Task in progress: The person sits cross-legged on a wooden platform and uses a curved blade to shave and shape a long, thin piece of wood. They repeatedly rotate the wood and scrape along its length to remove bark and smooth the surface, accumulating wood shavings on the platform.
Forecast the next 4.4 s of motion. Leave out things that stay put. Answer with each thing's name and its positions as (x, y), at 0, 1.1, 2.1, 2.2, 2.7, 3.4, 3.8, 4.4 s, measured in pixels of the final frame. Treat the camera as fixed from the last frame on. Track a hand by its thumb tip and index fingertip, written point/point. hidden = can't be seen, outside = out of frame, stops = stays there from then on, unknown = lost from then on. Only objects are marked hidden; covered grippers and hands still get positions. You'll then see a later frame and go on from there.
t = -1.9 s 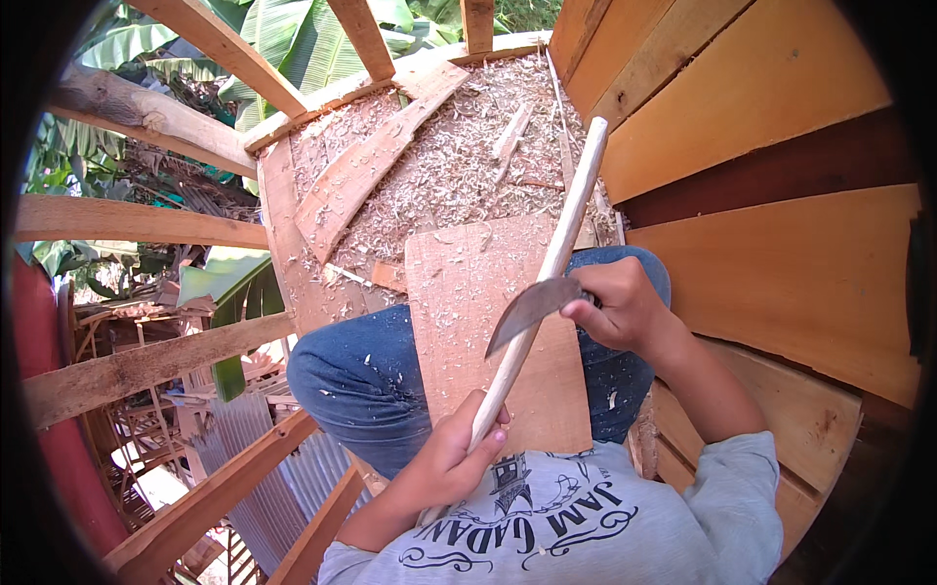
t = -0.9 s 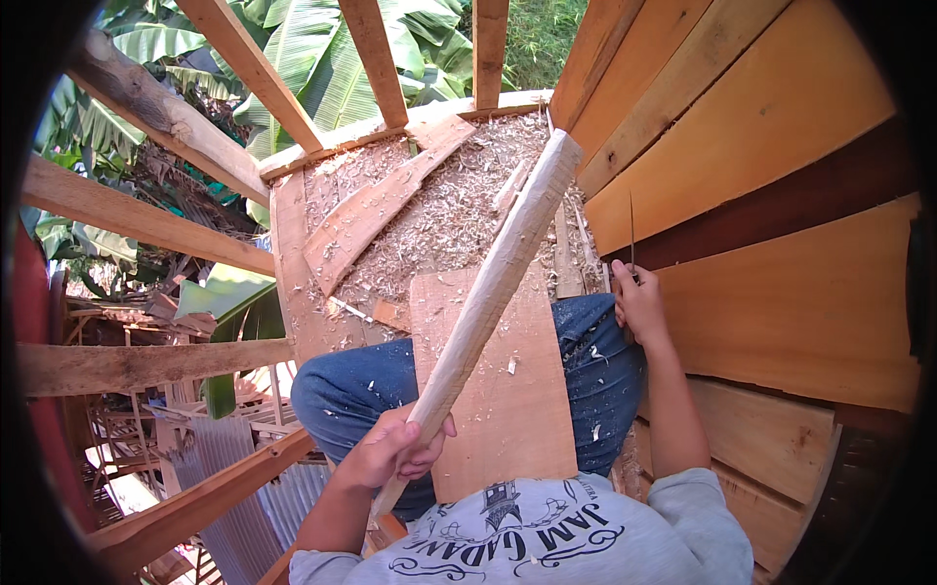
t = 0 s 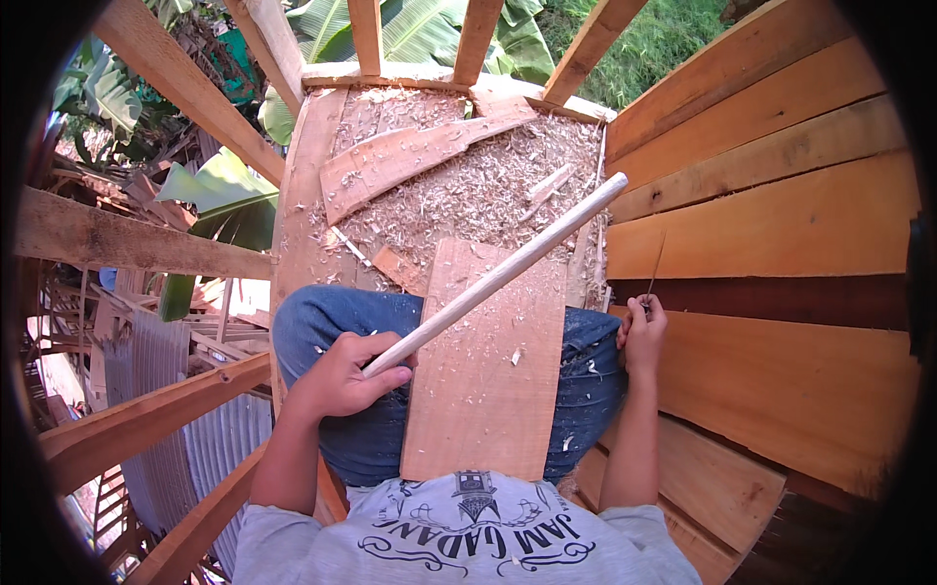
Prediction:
curved sickle with wooden handle: (653, 278) (634, 281) (483, 348) (522, 319) (539, 304) (529, 295) (480, 339) (480, 333)
left hand: (411, 376)/(409, 368) (419, 376)/(413, 363) (421, 370)/(406, 341) (422, 370)/(407, 342) (419, 369)/(405, 340) (410, 377)/(403, 346) stops
right hand: (636, 295)/(631, 309) (628, 303)/(615, 331) (491, 370)/(521, 382) (519, 346)/(543, 364) (528, 336)/(551, 356) (511, 337)/(545, 353) (491, 348)/(530, 360) (491, 345)/(530, 357)

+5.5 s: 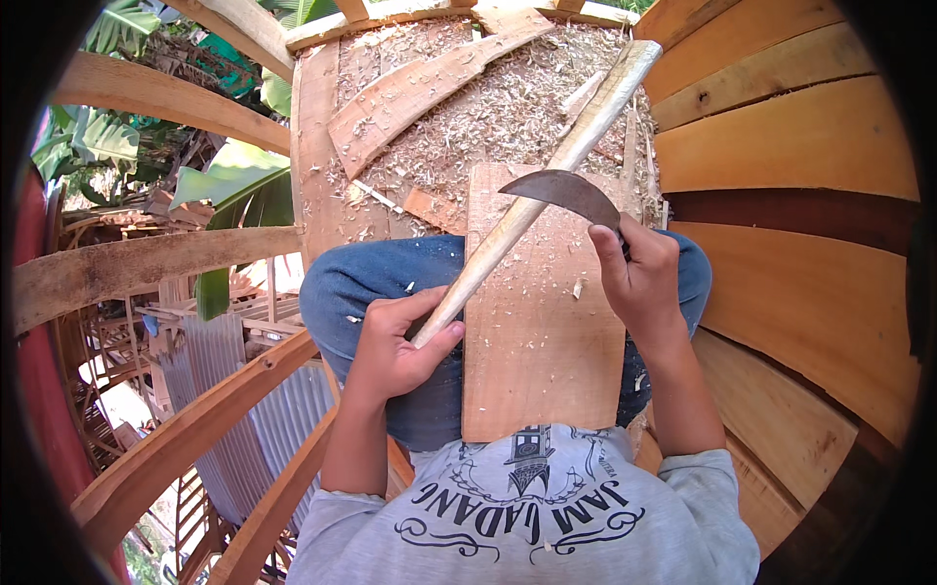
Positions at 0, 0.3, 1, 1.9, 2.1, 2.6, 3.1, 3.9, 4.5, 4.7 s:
long thin wooden stick: (530, 205) (537, 185) (535, 176) (528, 190) (532, 194) (539, 194) (538, 192) (536, 185) (507, 165) (523, 160)
curved sickle with wooden handle: (584, 199) (553, 218) (568, 206) (587, 174) (532, 247) (505, 285) (500, 288) (498, 287) (573, 131) (547, 185)
right hand: (568, 252)/(609, 266) (545, 272)/(587, 282) (572, 240)/(606, 258) (580, 216)/(609, 237) (558, 244)/(594, 250) (541, 262)/(582, 259) (539, 255)/(578, 252) (554, 225)/(583, 234) (569, 182)/(583, 200) (564, 197)/(581, 204)

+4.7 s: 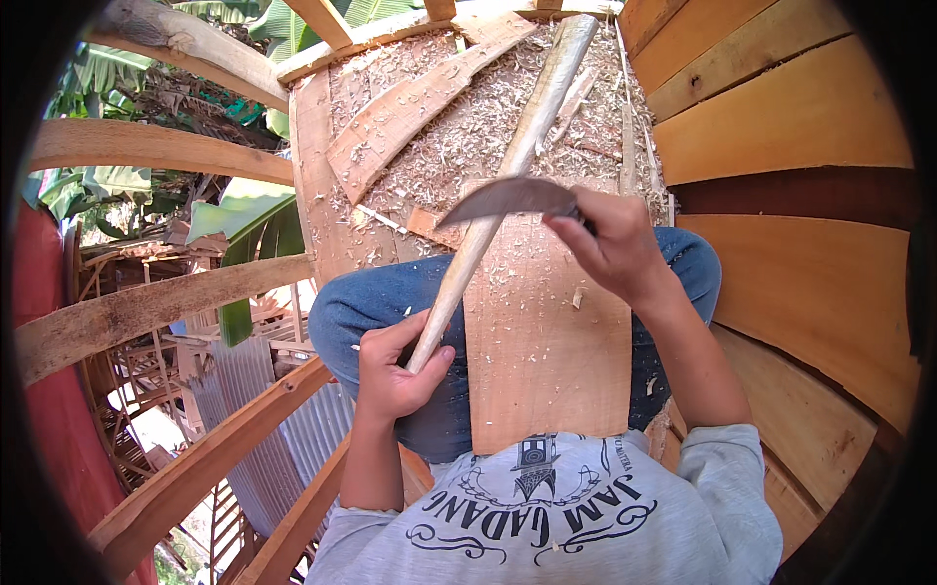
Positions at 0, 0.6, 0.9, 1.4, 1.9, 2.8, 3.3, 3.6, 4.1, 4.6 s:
long thin wooden stick: (509, 171) (502, 186) (492, 195) (495, 231) (494, 238) (498, 239) (493, 242) (492, 243) (497, 231) (497, 236)
curved sickle with wooden handle: (533, 196) (565, 169) (562, 189) (530, 257) (493, 316) (558, 238) (554, 241) (552, 241) (541, 252) (560, 228)
left hand: (451, 345)/(445, 317) (447, 352)/(446, 324) (435, 365)/(439, 338) (413, 380)/(412, 354) (413, 370)/(416, 356) (415, 367)/(418, 351) stops
right hand: (550, 207)/(571, 211) (572, 219)/(587, 225) (600, 297)/(593, 241) (555, 328)/(564, 279) (546, 357)/(536, 316) (598, 310)/(585, 281) (592, 316)/(580, 292) (586, 316)/(589, 278) (578, 324)/(581, 289) (594, 310)/(596, 276)

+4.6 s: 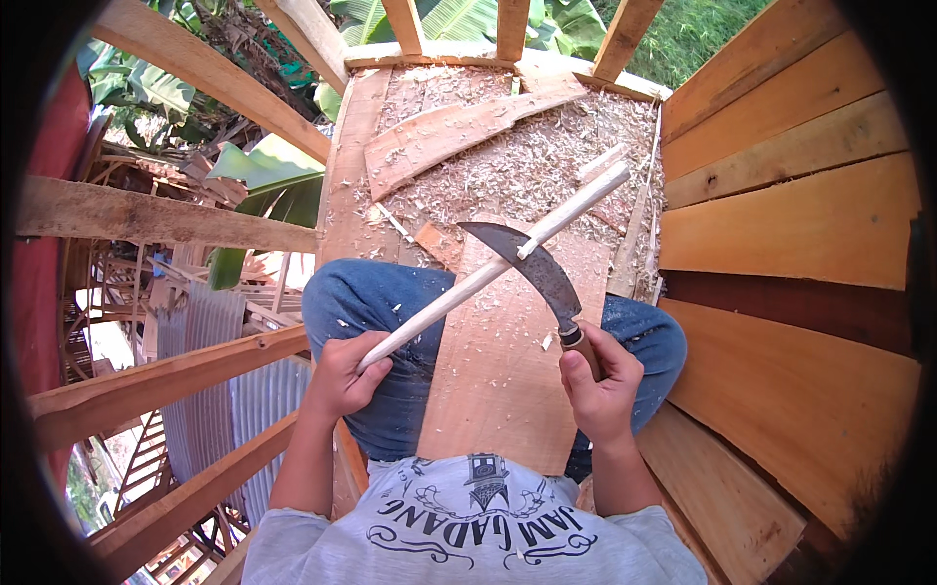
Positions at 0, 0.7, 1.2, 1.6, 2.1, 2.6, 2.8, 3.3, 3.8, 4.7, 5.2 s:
long thin wooden stick: (492, 269) (495, 269) (499, 270) (494, 269) (489, 275) (491, 269) (494, 270) (493, 273) (500, 260) (541, 296) (549, 308)
curved sickle with wooden handle: (548, 276) (493, 313) (558, 274) (490, 318) (537, 285) (558, 287) (550, 275) (552, 281) (519, 294) (635, 252) (642, 256)
left hand: (389, 360)/(394, 345) (390, 362)/(394, 344) (391, 362)/(395, 344) (391, 362)/(394, 344) (392, 359)/(395, 344) (391, 359)/(394, 347) (391, 360)/(395, 342) (392, 363)/(395, 343) (402, 373)/(407, 366) (445, 438)/(448, 424) (444, 445)/(446, 427)
right hand: (557, 354)/(567, 326) (527, 368)/(535, 338) (560, 349)/(574, 321) (528, 368)/(532, 343) (548, 354)/(547, 334) (574, 357)/(572, 340) (554, 352)/(552, 334) (560, 356)/(562, 338) (541, 339)/(558, 321) (664, 273)/(686, 316) (649, 294)/(672, 331)

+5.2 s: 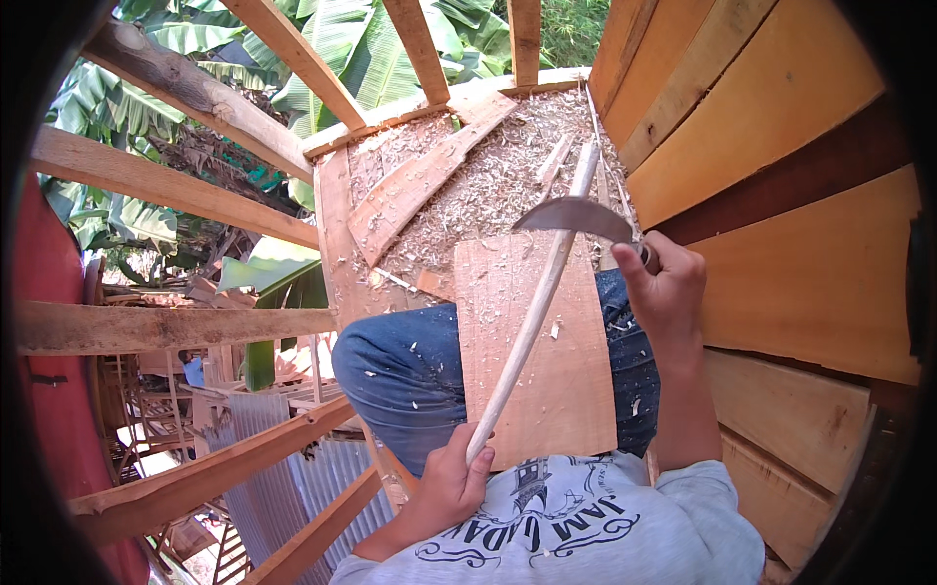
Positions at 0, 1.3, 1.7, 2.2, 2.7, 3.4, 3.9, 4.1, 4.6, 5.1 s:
curved sickle with wooden handle: (599, 221) (593, 255) (561, 285) (587, 261) (575, 276) (586, 281) (584, 288) (599, 271) (579, 295) (583, 280)
left hand: (490, 448)/(487, 433) (495, 438)/(483, 416) (494, 433)/(484, 411) (478, 426)/(476, 411) (466, 426)/(466, 421) (465, 430)/(463, 420) (467, 431)/(467, 426) (469, 433)/(468, 426) (464, 441)/(464, 431) (466, 440)/(467, 426)
right hand: (615, 248)/(657, 275) (592, 291)/(649, 303) (582, 289)/(635, 302) (595, 287)/(638, 306) (609, 332)/(615, 311) (611, 345)/(613, 334) (609, 348)/(618, 323) (614, 339)/(617, 319) (597, 366)/(602, 346) (600, 350)/(605, 329)

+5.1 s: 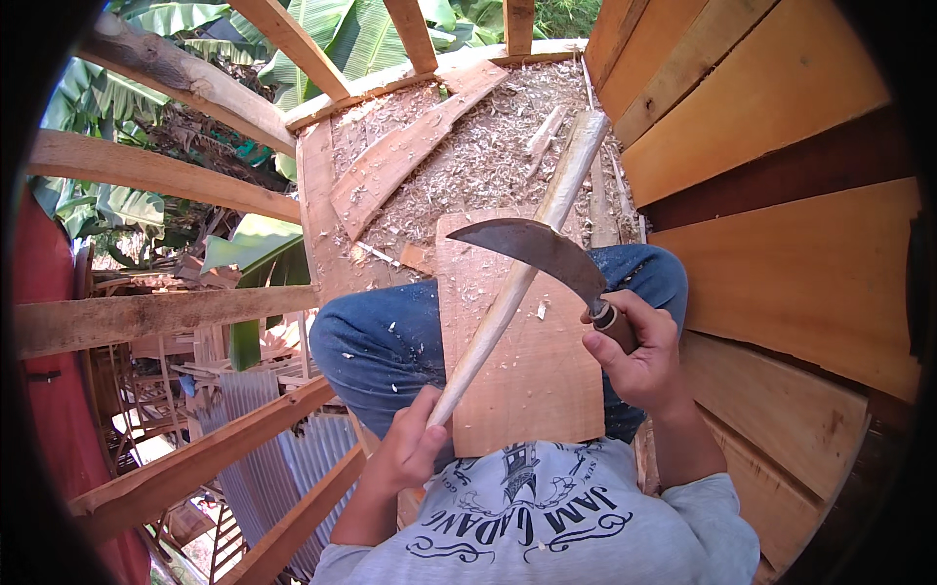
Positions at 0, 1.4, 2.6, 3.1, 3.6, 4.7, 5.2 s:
long thin wooden stick: (523, 275) (513, 272) (532, 278) (532, 293) (515, 300) (547, 300) (516, 291)
curved sickle with wooden handle: (565, 260) (497, 350) (569, 300) (597, 252) (566, 258) (630, 179) (630, 174)
left hand: (442, 430)/(446, 413) (442, 428)/(442, 412) (454, 433)/(442, 409) (465, 436)/(451, 412) (461, 437)/(446, 414) (474, 438)/(462, 417) (461, 435)/(452, 415)
right hand: (583, 336)/(589, 313) (567, 356)/(568, 330) (584, 320)/(628, 327) (608, 276)/(659, 294) (571, 300)/(622, 314) (636, 209)/(650, 250) (620, 231)/(644, 258)

